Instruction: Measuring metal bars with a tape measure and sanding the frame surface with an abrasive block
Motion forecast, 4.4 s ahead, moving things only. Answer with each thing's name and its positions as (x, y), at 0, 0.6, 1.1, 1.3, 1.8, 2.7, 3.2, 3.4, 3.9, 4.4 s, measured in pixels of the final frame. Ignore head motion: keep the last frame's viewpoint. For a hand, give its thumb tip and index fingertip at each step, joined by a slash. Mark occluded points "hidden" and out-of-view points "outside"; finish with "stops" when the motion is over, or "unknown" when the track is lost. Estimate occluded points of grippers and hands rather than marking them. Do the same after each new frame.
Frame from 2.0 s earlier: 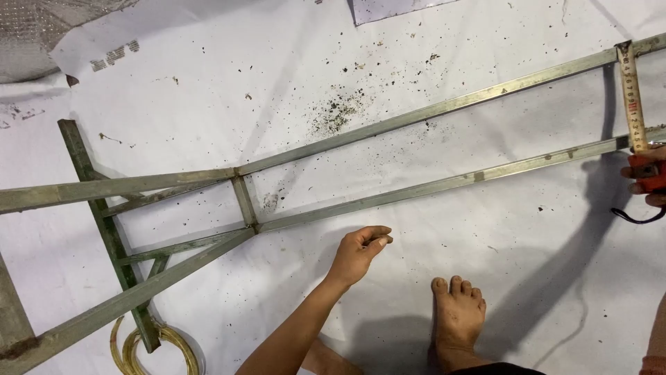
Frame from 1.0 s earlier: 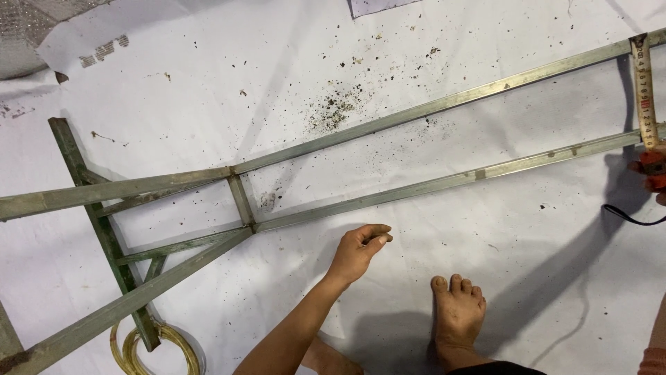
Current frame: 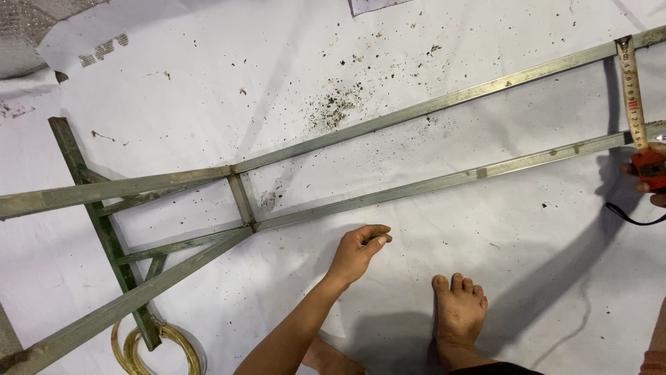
orange tape measure: (650, 170) (651, 166) (642, 169) (626, 176) (620, 174) (614, 171) (459, 253) (450, 254) (451, 247) (490, 169)
left hand: (383, 241)/(389, 231) (383, 242)/(389, 231) (383, 241)/(388, 231) (383, 241)/(388, 230) (381, 240)/(387, 230) (380, 241)/(386, 230) (362, 214)/(364, 199) (379, 224)/(380, 211) (369, 213)/(367, 192) (373, 230)/(378, 212)
right hand: (433, 282)/(436, 290) (435, 283)/(438, 289) (433, 281)/(437, 294) (434, 280)/(438, 292) (447, 297)/(441, 281) (438, 280)/(441, 293) (456, 267)/(441, 254) (443, 270)/(433, 246) (443, 267)/(427, 242) (477, 152)/(476, 156)

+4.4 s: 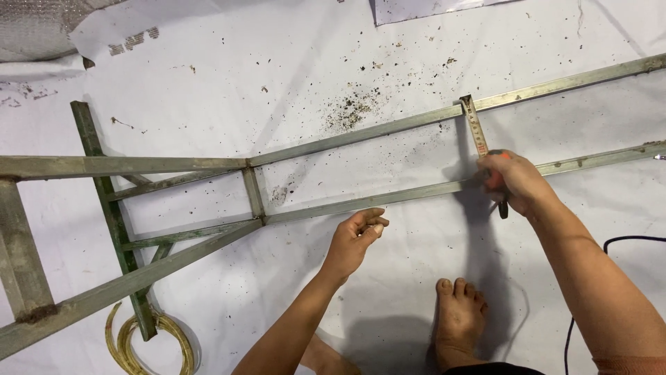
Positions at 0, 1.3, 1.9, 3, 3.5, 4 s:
orange tape measure: (494, 177) (494, 206) (506, 202) (610, 292) outside outside
left hand: (379, 230)/(384, 213) (380, 230)/(382, 215) (376, 232)/(381, 216) (360, 217)/(368, 198) (354, 202)/(359, 183) (399, 205)/(399, 184)
right hand: (483, 160)/(481, 164) (475, 208)/(489, 193) (495, 199)/(498, 182) (579, 299)/(604, 263) (642, 246)/(643, 244) outside

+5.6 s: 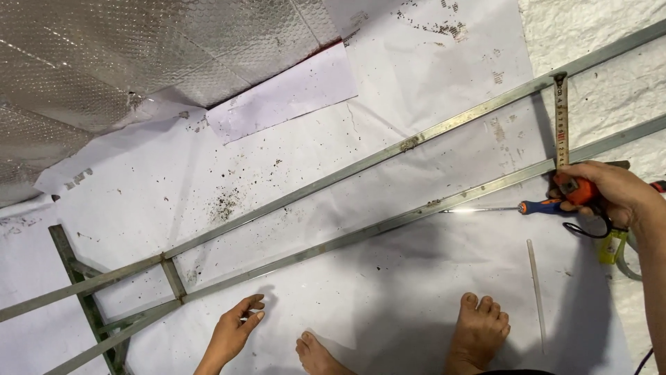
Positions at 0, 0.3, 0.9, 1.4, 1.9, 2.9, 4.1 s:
orange tape measure: (574, 187) (577, 185) (575, 185) (579, 182) (529, 219) (433, 297) (477, 270)
worn green-brown abrasive pad: (609, 165) (609, 165) (609, 165) (609, 165) (609, 165) (609, 165) (561, 174)
left hand: (261, 315)/(261, 300) (262, 316)/(263, 300) (262, 314)/(262, 298) (262, 314)/(262, 299) (275, 311)/(275, 295) (414, 302)/(410, 283) (328, 311)/(328, 306)
right hand: (562, 163)/(562, 179) (559, 167)/(562, 180) (557, 162)/(562, 180) (562, 160)/(570, 173) (511, 228)/(508, 209) (437, 318)/(422, 286) (573, 175)/(608, 165)

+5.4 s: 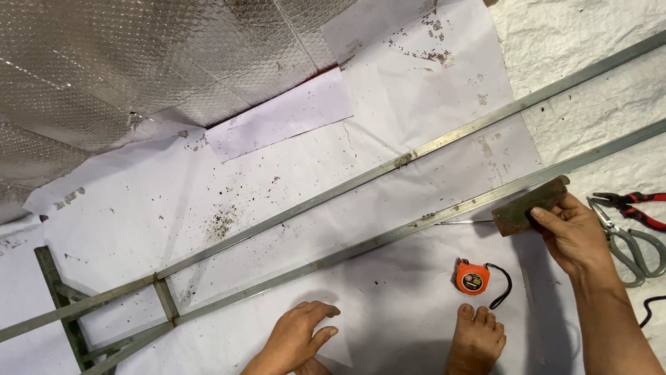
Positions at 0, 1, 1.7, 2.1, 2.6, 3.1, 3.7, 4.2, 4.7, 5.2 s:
worn green-brown abrasive pad: (529, 206) (523, 222) (450, 266) (451, 280) (519, 195) (502, 214) (546, 198) (543, 135) (489, 133) (528, 126)
left hand: (333, 332)/(336, 316) (332, 334)/(335, 317) (422, 275)/(417, 244) (436, 285)/(430, 281) (333, 309)/(338, 290) (263, 325)/(263, 307) (261, 325)/(260, 306) (262, 320)/(262, 303) (256, 332)/(255, 317) (250, 326)/(249, 312)
right hand: (539, 210)/(539, 196) (527, 222)/(531, 210) (457, 276)/(448, 259) (454, 284)/(446, 278) (511, 210)/(505, 189) (485, 230)/(475, 205) (524, 209)/(518, 186) (530, 147)/(524, 135) (467, 154)/(463, 130) (488, 141)/(493, 120)

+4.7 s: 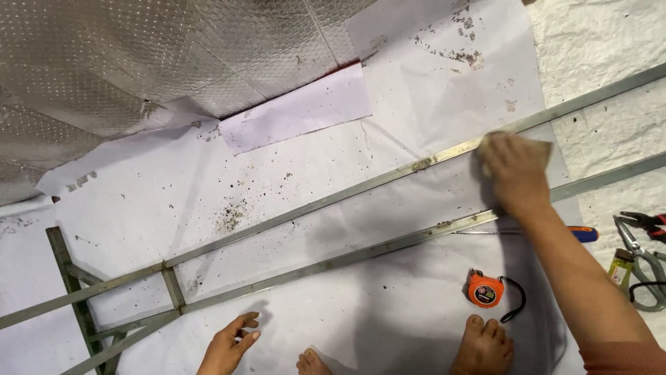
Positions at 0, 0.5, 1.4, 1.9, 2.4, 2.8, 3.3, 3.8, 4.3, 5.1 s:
worn green-brown abrasive pad: (520, 149) (563, 144) (509, 154) (483, 89) (396, 188) (345, 207) (329, 218) (299, 227) (296, 263) (206, 244)
left hand: (257, 334)/(256, 317) (252, 328)/(250, 313) (251, 321)/(249, 304) (319, 367)/(311, 360) (337, 361)/(333, 374) (338, 370)/(336, 373) outside/(340, 373) (329, 374)/(332, 364) (285, 276)/(294, 274) (232, 255)/(215, 245)
right hand: (489, 166)/(488, 141) (512, 154)/(519, 131) (483, 173)/(472, 148) (476, 100)/(492, 102) (389, 203)/(382, 184) (351, 214)/(341, 196) (337, 225)/(328, 207) (301, 237)/(299, 227) (296, 263)/(299, 255) (338, 259)/(339, 253)

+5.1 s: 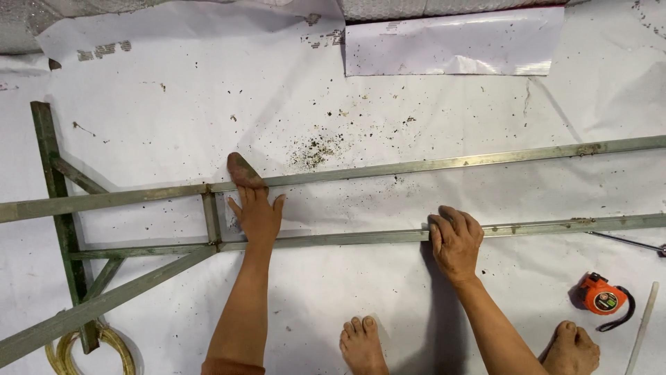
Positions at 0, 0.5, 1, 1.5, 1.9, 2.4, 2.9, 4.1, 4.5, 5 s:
worn green-brown abrasive pad: (245, 172) (387, 257) (411, 252) (452, 241) (452, 249) (473, 245) (485, 244) (444, 250) (459, 249) (460, 245)
left hand: (277, 192)/(254, 176) (368, 270)/(379, 264) (355, 274)/(357, 261) (391, 348)/(401, 338) (391, 341)/(400, 331) stops
right hand: (429, 224)/(430, 217) (374, 293)/(365, 230) (413, 256)/(411, 235) (450, 236)/(452, 226) (456, 246)/(455, 233) (473, 248)/(471, 230) (486, 244)/(488, 225) (453, 261)/(448, 234) (457, 259)/(457, 233) (452, 256)/(458, 230)

